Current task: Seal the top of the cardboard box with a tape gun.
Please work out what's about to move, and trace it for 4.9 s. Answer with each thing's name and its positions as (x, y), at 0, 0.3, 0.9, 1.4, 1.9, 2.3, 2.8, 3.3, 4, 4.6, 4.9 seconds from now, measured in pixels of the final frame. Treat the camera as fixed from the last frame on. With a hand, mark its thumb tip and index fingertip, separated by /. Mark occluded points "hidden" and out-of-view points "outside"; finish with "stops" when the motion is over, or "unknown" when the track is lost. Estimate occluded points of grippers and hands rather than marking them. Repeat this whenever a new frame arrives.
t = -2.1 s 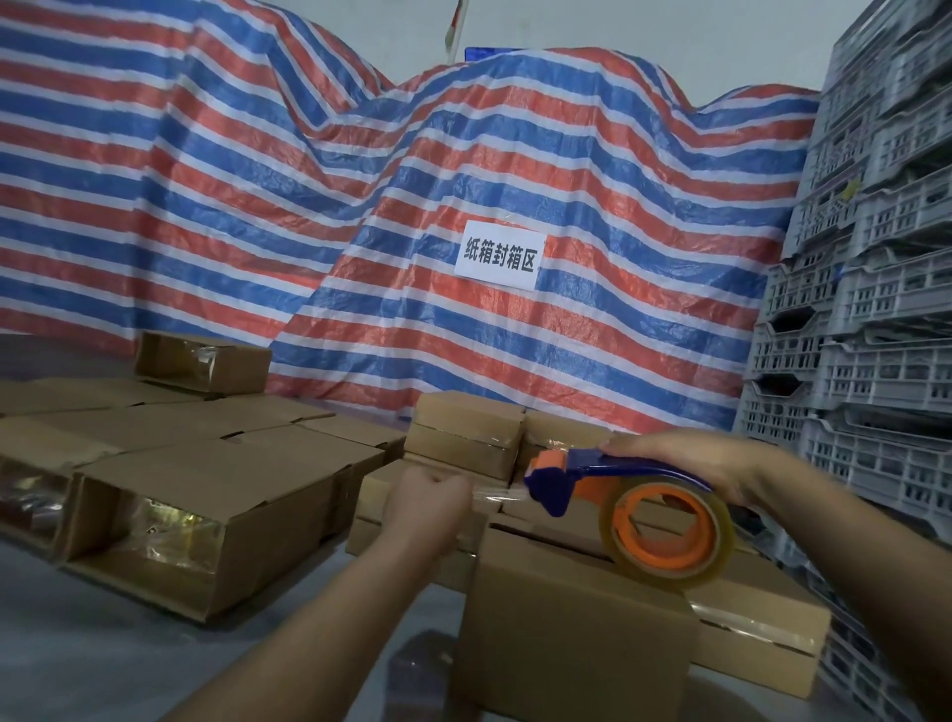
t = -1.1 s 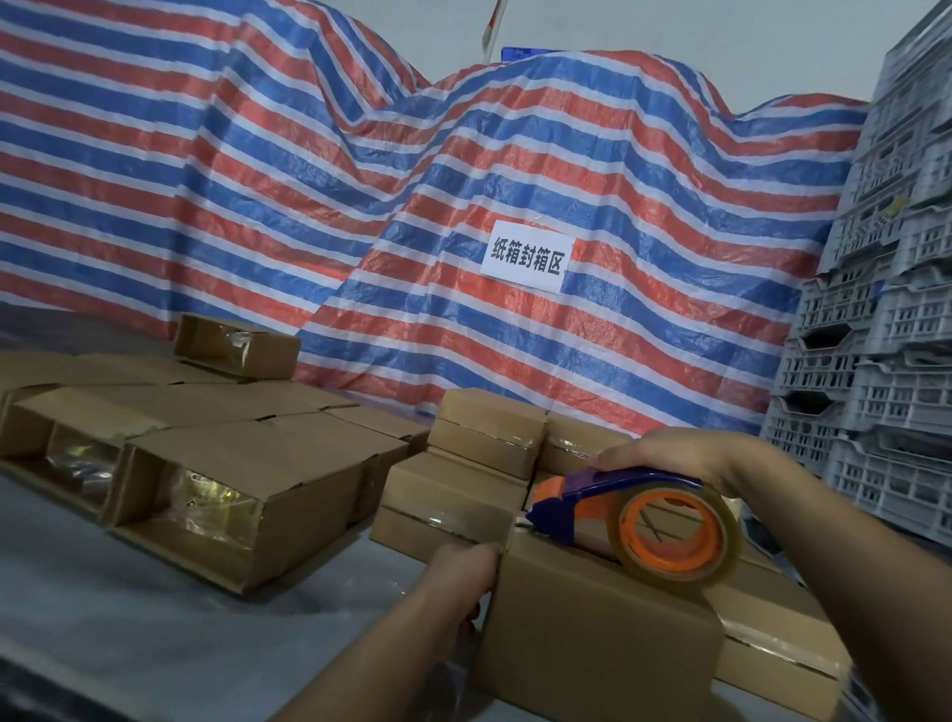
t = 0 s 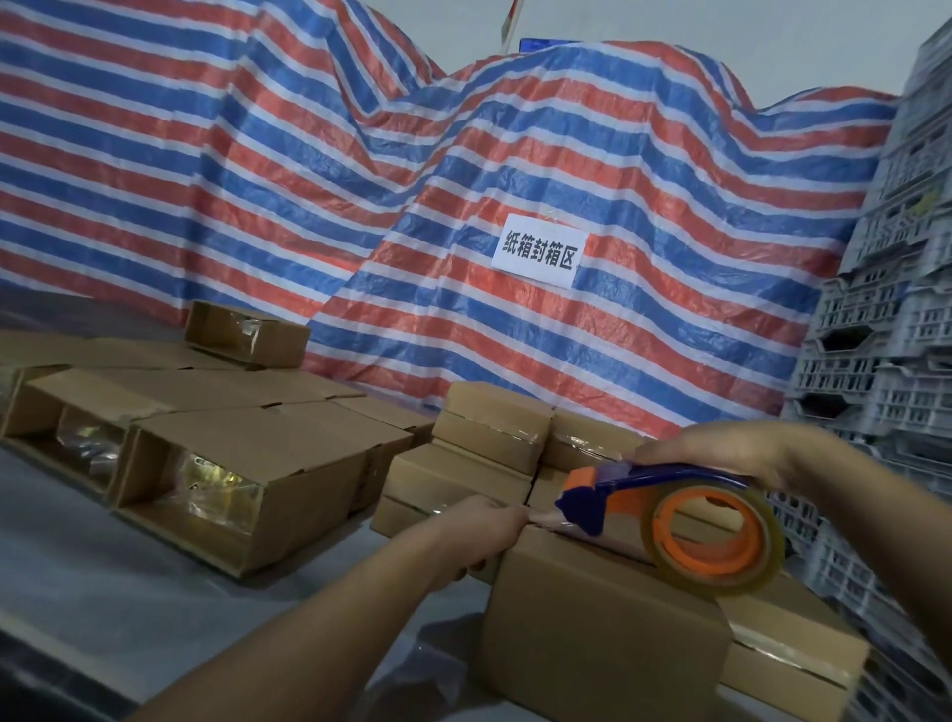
blue and orange tape gun: (680, 521) (810, 578) (847, 613) (924, 667) outside outside outside outside stops
brown cardboard box: (602, 625) (603, 631) (609, 644) (605, 648) (595, 636) (595, 640) (596, 639) (594, 640) (602, 637) (601, 634) (681, 474)
left hand: (527, 502)/(521, 533) (531, 510)/(527, 542) (670, 616)/(633, 542) (661, 615)/(629, 535) (749, 669)/(716, 565) (750, 672)/(718, 563) (755, 673)/(727, 572) (750, 682)/(727, 575) (747, 665)/(735, 527) (565, 580)/(541, 552) (629, 403)/(606, 419)
right hand: (626, 459)/(632, 490) (727, 502)/(717, 516) (743, 520)/(725, 557) (808, 565)/(832, 623) (851, 583)/(843, 633) (790, 611)/(849, 629) (790, 716)/outside (825, 521)/(768, 517) (705, 572)/(648, 611) (635, 659)/(685, 584) (732, 475)/(746, 460)

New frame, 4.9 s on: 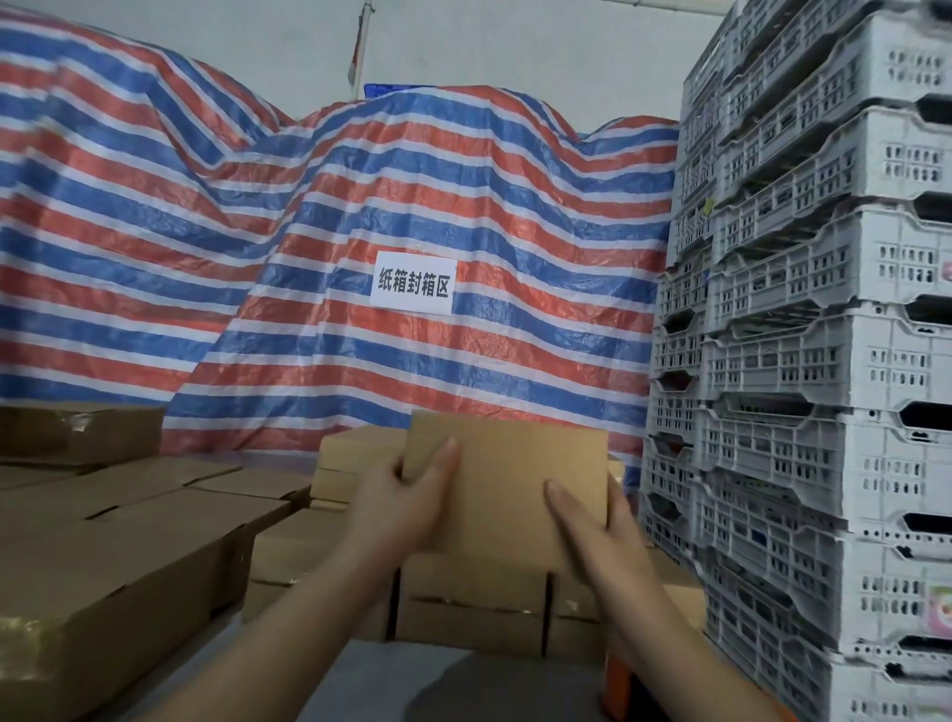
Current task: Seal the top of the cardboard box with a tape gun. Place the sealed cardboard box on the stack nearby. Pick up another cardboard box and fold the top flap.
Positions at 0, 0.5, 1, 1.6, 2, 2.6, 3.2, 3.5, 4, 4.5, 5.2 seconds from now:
brown cardboard box: (506, 491) (508, 461) (485, 480) stops
brown cardboard box: (80, 432) (80, 432) (80, 432) (80, 432) (80, 432) (80, 432) (80, 432) (97, 440) (109, 425) (156, 412) (373, 443)
left hand: (450, 437)/(439, 454) (500, 455)/(474, 426) (473, 469)/(442, 439) (465, 459)/(448, 440) (410, 433)/(399, 455) (205, 412)/(207, 417) (60, 426)/(67, 400) (91, 394)/(70, 403) (107, 377)/(119, 390) (156, 277)/(168, 316) (240, 257)/(252, 292)
right hand: (540, 484)/(567, 462) (532, 432)/(544, 461) (519, 446)/(511, 467) (526, 447)/(519, 462) (516, 420)/(513, 442) (320, 403)/(315, 419) (116, 435)/(128, 422) (119, 439)/(121, 421) (148, 439)/(157, 427) (126, 395)/(182, 310) (383, 397)/(425, 367)

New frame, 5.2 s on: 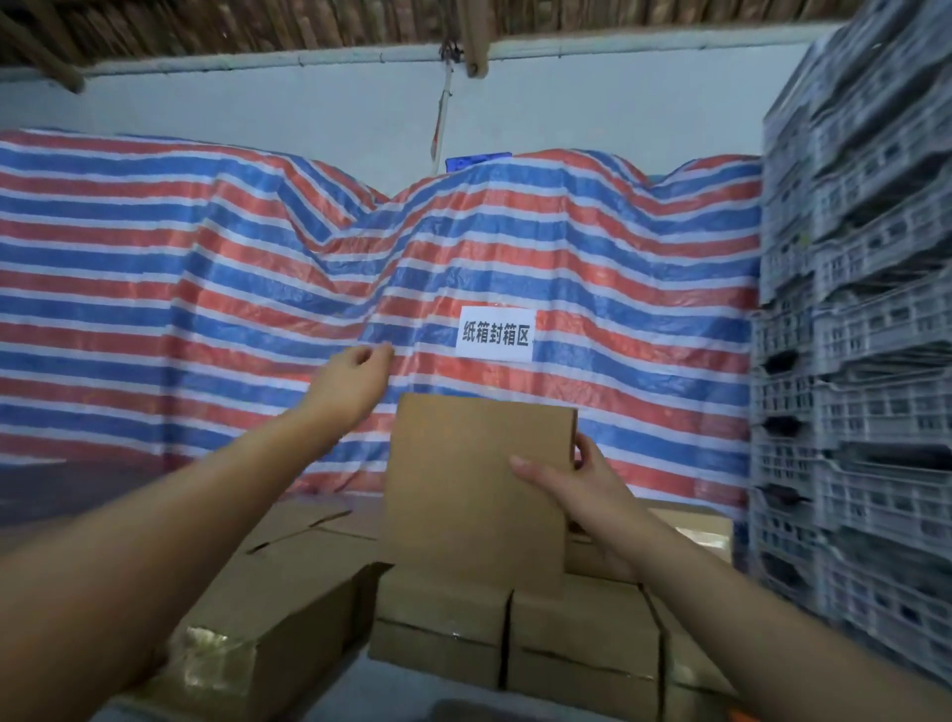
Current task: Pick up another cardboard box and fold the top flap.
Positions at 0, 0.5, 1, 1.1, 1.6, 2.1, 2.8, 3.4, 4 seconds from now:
brown cardboard box: (479, 494) (553, 635) (565, 684) (569, 685) (575, 692) (575, 695) (573, 693) (580, 697) (576, 707)
left hand: (385, 341)/(389, 367) (478, 519)/(510, 555) (481, 576)/(523, 608) (486, 577)/(525, 612) (498, 596)/(528, 621) (513, 610)/(533, 620) (507, 589)/(530, 619) (483, 557)/(533, 593) (515, 599)/(528, 593)
right hand: (508, 461)/(536, 429) (595, 648)/(613, 564) (634, 624)/(623, 617) (669, 622)/(625, 637) (673, 619)/(632, 675) (674, 614)/(634, 672) (669, 602)/(621, 626) (644, 644)/(616, 655) (648, 639)/(618, 648)

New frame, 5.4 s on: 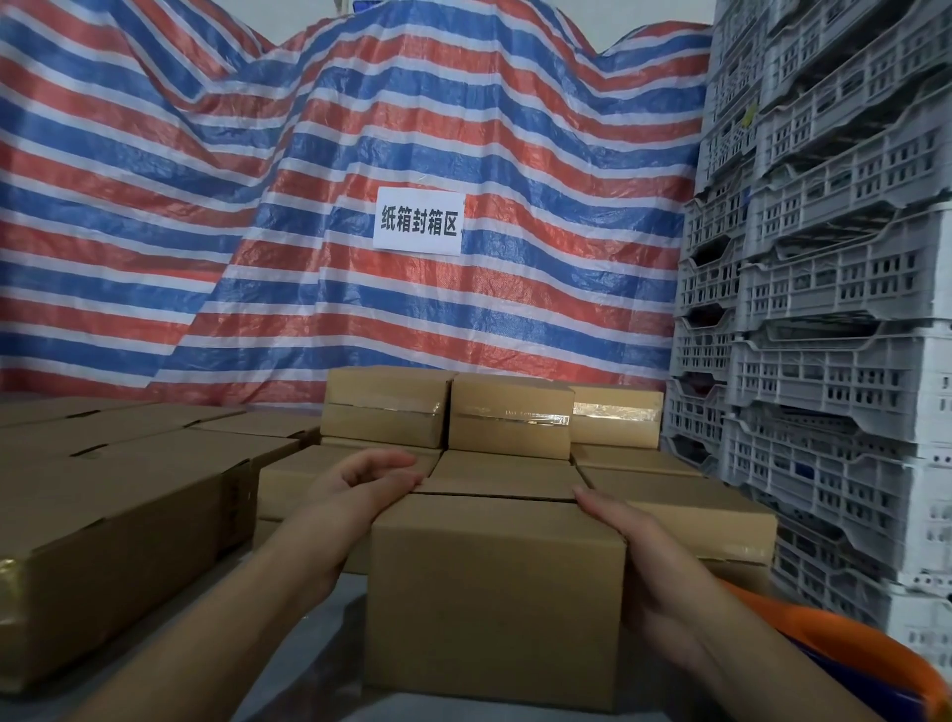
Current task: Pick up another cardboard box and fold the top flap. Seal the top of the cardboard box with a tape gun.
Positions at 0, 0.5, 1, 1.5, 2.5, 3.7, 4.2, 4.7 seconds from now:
blue and orange tape gun: (840, 655) (840, 655) (840, 655) (769, 653) (589, 380) (530, 426) (559, 438) (565, 445)
brown cardboard box: (495, 595) (497, 593) (493, 594) (494, 600) (492, 573) stops
left hand: (416, 478)/(418, 462) (431, 465)/(435, 457) (589, 568)/(550, 481) (597, 526)/(549, 476) (483, 391)/(507, 432) (438, 385)/(447, 401) (393, 418)/(406, 424) (371, 416)/(374, 442)
right hand: (567, 489)/(551, 499) (558, 497)/(549, 518) (564, 486)/(547, 510) (723, 625)/(741, 580) (596, 304)/(570, 346) (502, 347)/(496, 382) (513, 368)/(515, 400) (508, 374)/(507, 399)

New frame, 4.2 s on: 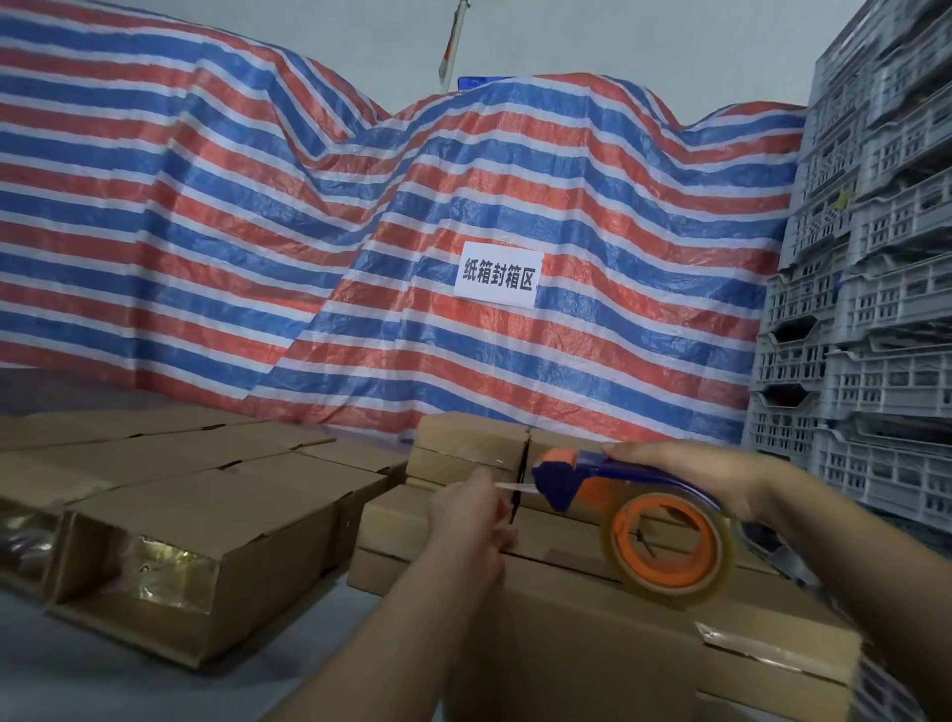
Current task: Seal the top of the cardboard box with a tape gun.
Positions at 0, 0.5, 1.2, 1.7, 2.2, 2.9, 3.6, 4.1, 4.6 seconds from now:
blue and orange tape gun: (643, 524) (647, 532) (611, 538) (612, 538) (612, 536) (723, 574) (893, 647) (873, 680) (882, 704)
brown cardboard box: (577, 640) (577, 640) (577, 640) (577, 640) (576, 645) (586, 666) (588, 674) (581, 665) (586, 672)
left hand: (492, 482)/(504, 489) (476, 479)/(476, 502) (467, 556)/(471, 575) (449, 500)/(450, 523) (503, 533)/(496, 559) (568, 517)/(553, 508) (623, 649)/(592, 549) (738, 686)/(703, 581) (734, 682)/(711, 585)
right hand: (605, 453)/(601, 480) (600, 458)/(593, 477) (545, 468)/(558, 497) (543, 474)/(557, 494) (545, 465)/(568, 502) (632, 502)/(655, 530) (776, 545)/(823, 600) (764, 574)/(810, 631) (755, 640)/(793, 656)

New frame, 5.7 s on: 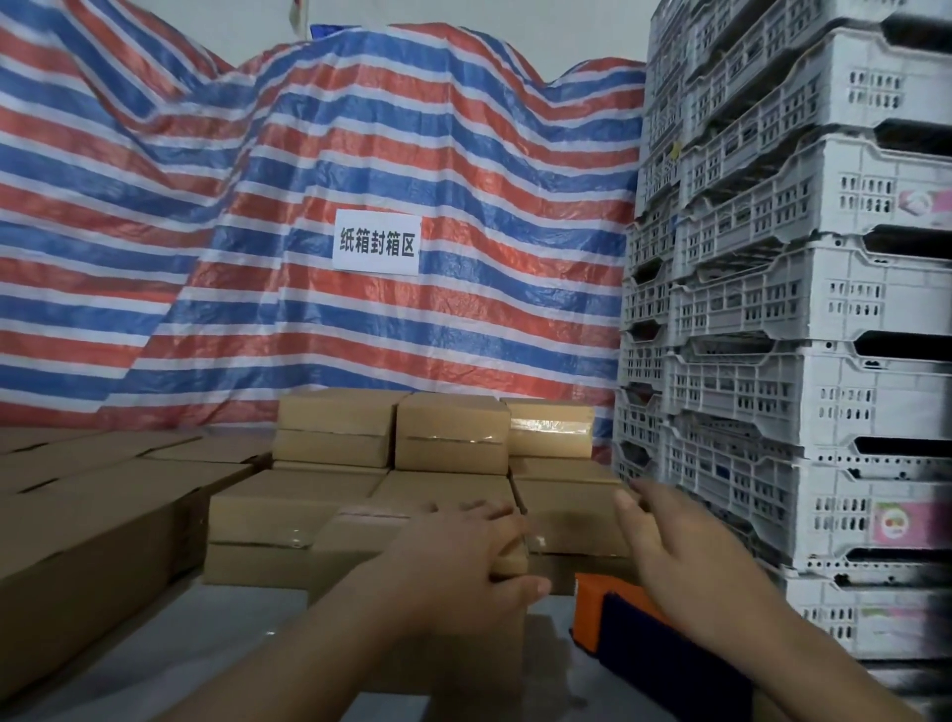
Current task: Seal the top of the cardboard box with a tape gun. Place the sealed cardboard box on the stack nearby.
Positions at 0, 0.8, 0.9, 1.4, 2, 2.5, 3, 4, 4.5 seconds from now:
brown cardboard box: (419, 603) (420, 605) (422, 608) (419, 603) (581, 370) (577, 419) (563, 438) (551, 435) (551, 435)
left hand: (548, 581)/(540, 511) (512, 534)/(496, 437) (461, 488)/(437, 414) (384, 583)/(354, 528) (576, 393)/(525, 321) (559, 418)/(545, 383) (547, 422)/(532, 412) (363, 445)/(356, 469) (287, 523)/(301, 528)
right hand: (618, 493)/(605, 491) (527, 499)/(480, 523) (525, 519)/(510, 556) (449, 640)/(495, 518) (623, 355)/(622, 377) (615, 396)/(613, 422) (611, 400)/(607, 435) (434, 444)/(439, 483) (350, 556)/(377, 582)

